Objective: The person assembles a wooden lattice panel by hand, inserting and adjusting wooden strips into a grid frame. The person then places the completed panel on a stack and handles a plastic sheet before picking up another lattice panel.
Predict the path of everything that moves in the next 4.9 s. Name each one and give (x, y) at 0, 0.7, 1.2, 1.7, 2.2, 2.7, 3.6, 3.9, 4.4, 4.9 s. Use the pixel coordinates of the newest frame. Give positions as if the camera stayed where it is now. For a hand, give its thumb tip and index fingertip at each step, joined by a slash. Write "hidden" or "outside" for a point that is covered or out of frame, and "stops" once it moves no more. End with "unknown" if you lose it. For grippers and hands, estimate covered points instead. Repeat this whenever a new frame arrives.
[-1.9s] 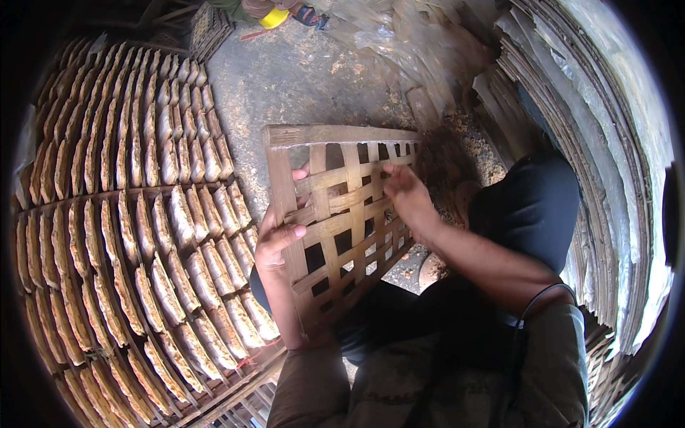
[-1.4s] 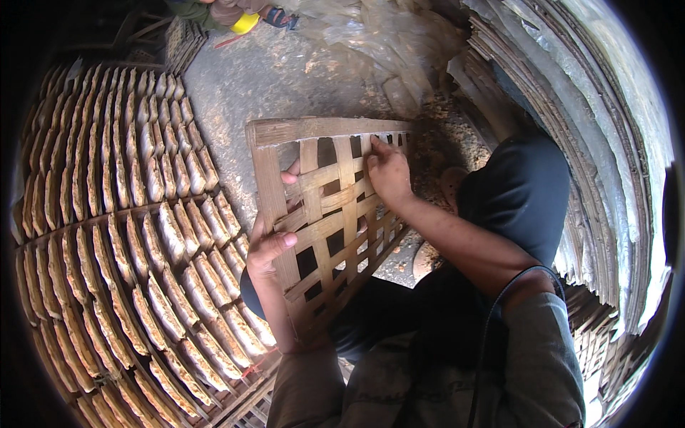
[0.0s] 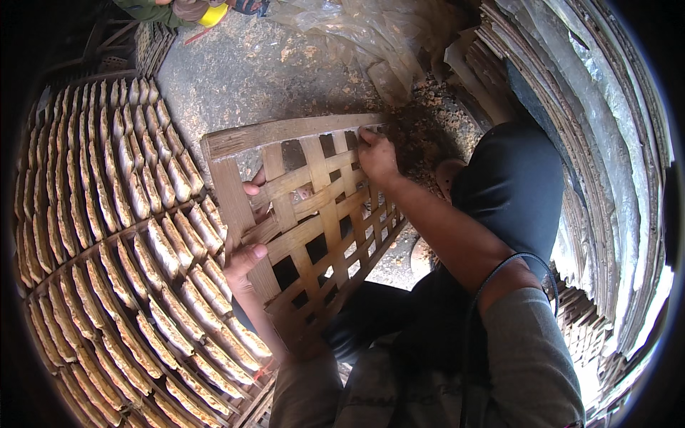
left hand: (270, 248)/(249, 180) (267, 245)/(249, 178) (267, 237)/(252, 167) (270, 228)/(252, 164) (265, 224)/(253, 159) (259, 215)/(265, 160) (258, 210)/(273, 157) (264, 207)/(275, 153) (261, 204)/(273, 156) (260, 202)/(274, 160)
right hand: (363, 143)/(359, 133) (360, 144)/(354, 131) (348, 143)/(345, 130) (341, 148)/(329, 130) (336, 152)/(323, 133) (338, 144)/(332, 127) (316, 140)/(299, 124) (310, 144)/(284, 123) (308, 145)/(269, 125) (308, 143)/(272, 124)

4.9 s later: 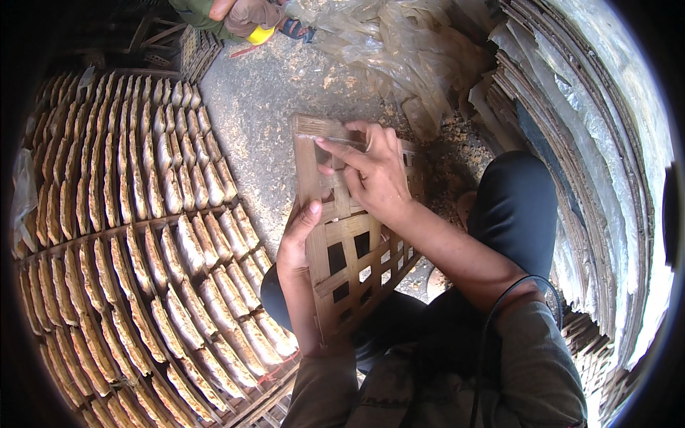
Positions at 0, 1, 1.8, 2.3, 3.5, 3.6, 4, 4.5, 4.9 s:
woven wooden lattice panel: (356, 221) (348, 220) (348, 219) (338, 224) (271, 59) hidden hidden (649, 128) (642, 131)
left hand: (313, 202)/(322, 174) (306, 196)/(314, 167) (295, 193)/(308, 166) (266, 203)/(283, 179) unknown
right hand: (351, 163)/(324, 144) (373, 159)/(359, 139) (377, 172)/(366, 153) (382, 186)/(380, 161) unknown

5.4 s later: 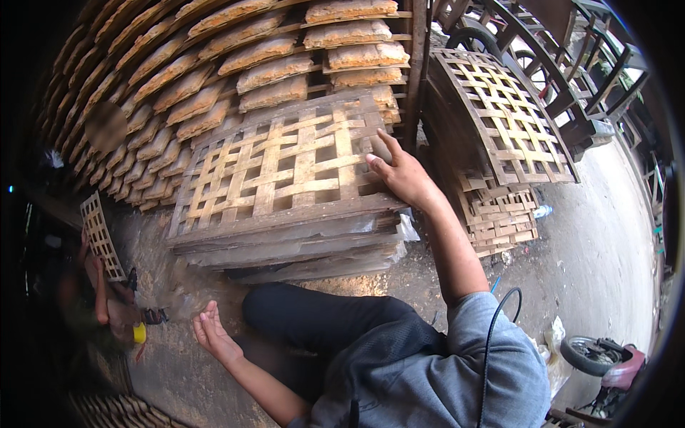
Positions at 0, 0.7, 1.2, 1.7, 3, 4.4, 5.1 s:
translucent plastic sheet: hidden hidden (188, 327) (219, 311) (204, 345) (229, 351) (235, 348)
left hand: (199, 316)/(205, 310) (194, 370)/(197, 366) (199, 357)/(198, 355) (228, 336)/(218, 335) (182, 338)/(175, 333) (200, 358)/(199, 355) (205, 349)/(203, 347)
right hand: (368, 161)/(382, 135) outside (188, 316)/(179, 312) (204, 302)/(199, 291) (186, 327)/(169, 319) (210, 329)/(208, 328) (219, 321)/(216, 322)

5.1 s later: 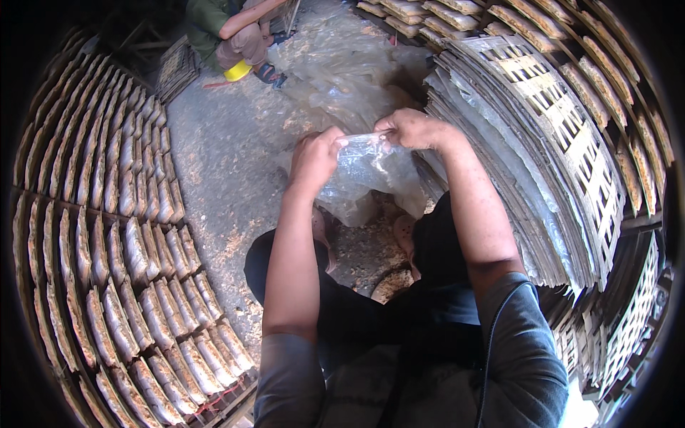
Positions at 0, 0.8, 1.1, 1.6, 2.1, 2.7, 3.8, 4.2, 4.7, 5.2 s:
translucent plastic sheet: (366, 177) (364, 179) (363, 176) (362, 161) (349, 173) (334, 159) (338, 176) (347, 164) (359, 171) (345, 171)
left hand: (339, 141)/(339, 138) (350, 132)/(351, 134) (345, 131)/(342, 123) (341, 136)/(341, 127) (319, 132)/(323, 118) (296, 119)/(295, 113) (336, 137)/(334, 135) (325, 133)/(327, 133) (330, 125)/(331, 128) (317, 123)/(321, 128)
right hand: (388, 142)/(379, 138) (386, 150)/(382, 137) (381, 144)/(373, 130) (360, 138)/(353, 91) (363, 158)/(360, 136) (352, 137)/(356, 121) (346, 140)/(340, 123) (369, 123)/(366, 112) (342, 134)/(341, 120) (342, 136)/(343, 132)

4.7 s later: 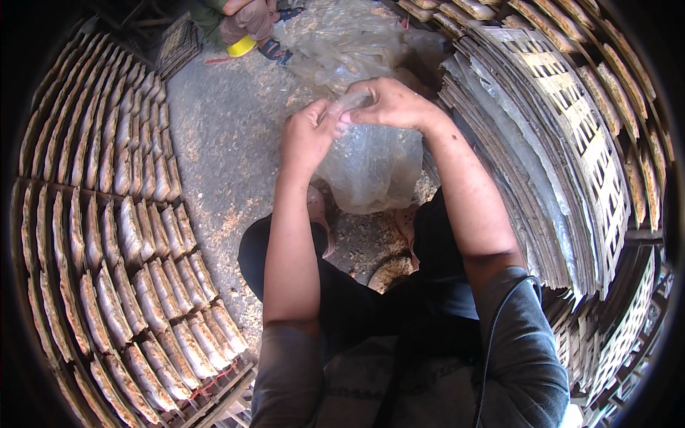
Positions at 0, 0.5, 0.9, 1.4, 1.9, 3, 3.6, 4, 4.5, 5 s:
translucent plastic sheet: (366, 158) (352, 158) (338, 142) (340, 149) (364, 142) (343, 154) (334, 149) (333, 151) (317, 136) (338, 144)
left hand: (338, 108)/(339, 111) (324, 105)/(328, 111) (267, 101)/(277, 106) (327, 123)/(328, 107) (336, 111)/(336, 115) (330, 106)/(327, 108) (310, 103)/(311, 105) (307, 102)/(305, 102) (248, 105)/(258, 117) (324, 138)/(319, 123)
right hand: (351, 118)/(349, 103) (350, 120)/(351, 116) (374, 116)/(372, 117) (359, 115)/(350, 110) (350, 114)/(341, 93) (347, 132)/(350, 116) (356, 134)/(355, 115) (360, 134)/(361, 116) (373, 121)/(377, 114) (355, 124)/(348, 120)

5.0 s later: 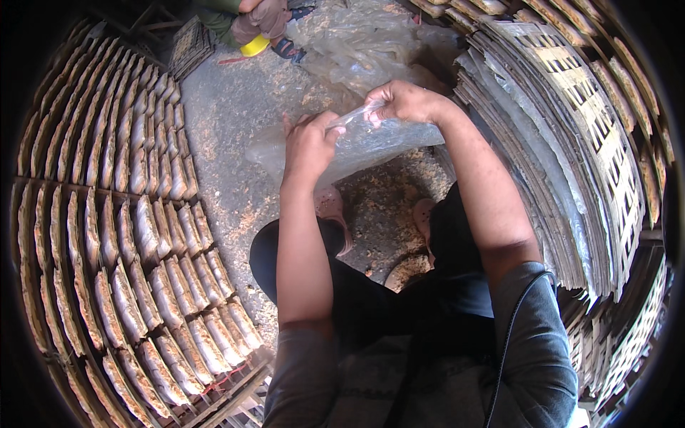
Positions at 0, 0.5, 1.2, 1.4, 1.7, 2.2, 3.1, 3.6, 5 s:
translucent plastic sheet: (355, 141) (363, 151) (351, 150) (352, 143) (349, 150) (368, 148) (383, 126) (381, 137) (314, 129)
left hand: (342, 136)/(336, 120) (345, 129)/(345, 128) (334, 125)/(330, 125) (318, 128)/(315, 127) (326, 122)/(319, 111) (355, 127)/(352, 123) (344, 119)/(345, 114) (360, 106)/(363, 110) (201, 128)/(205, 127)
right hand: (372, 121)/(365, 118) (362, 134)/(358, 127) (369, 142)/(363, 126) (387, 121)/(389, 105) (383, 118)/(376, 105) (386, 123)/(383, 114) (385, 98)/(377, 91) (371, 111)/(366, 101) (433, 99)/(429, 90)

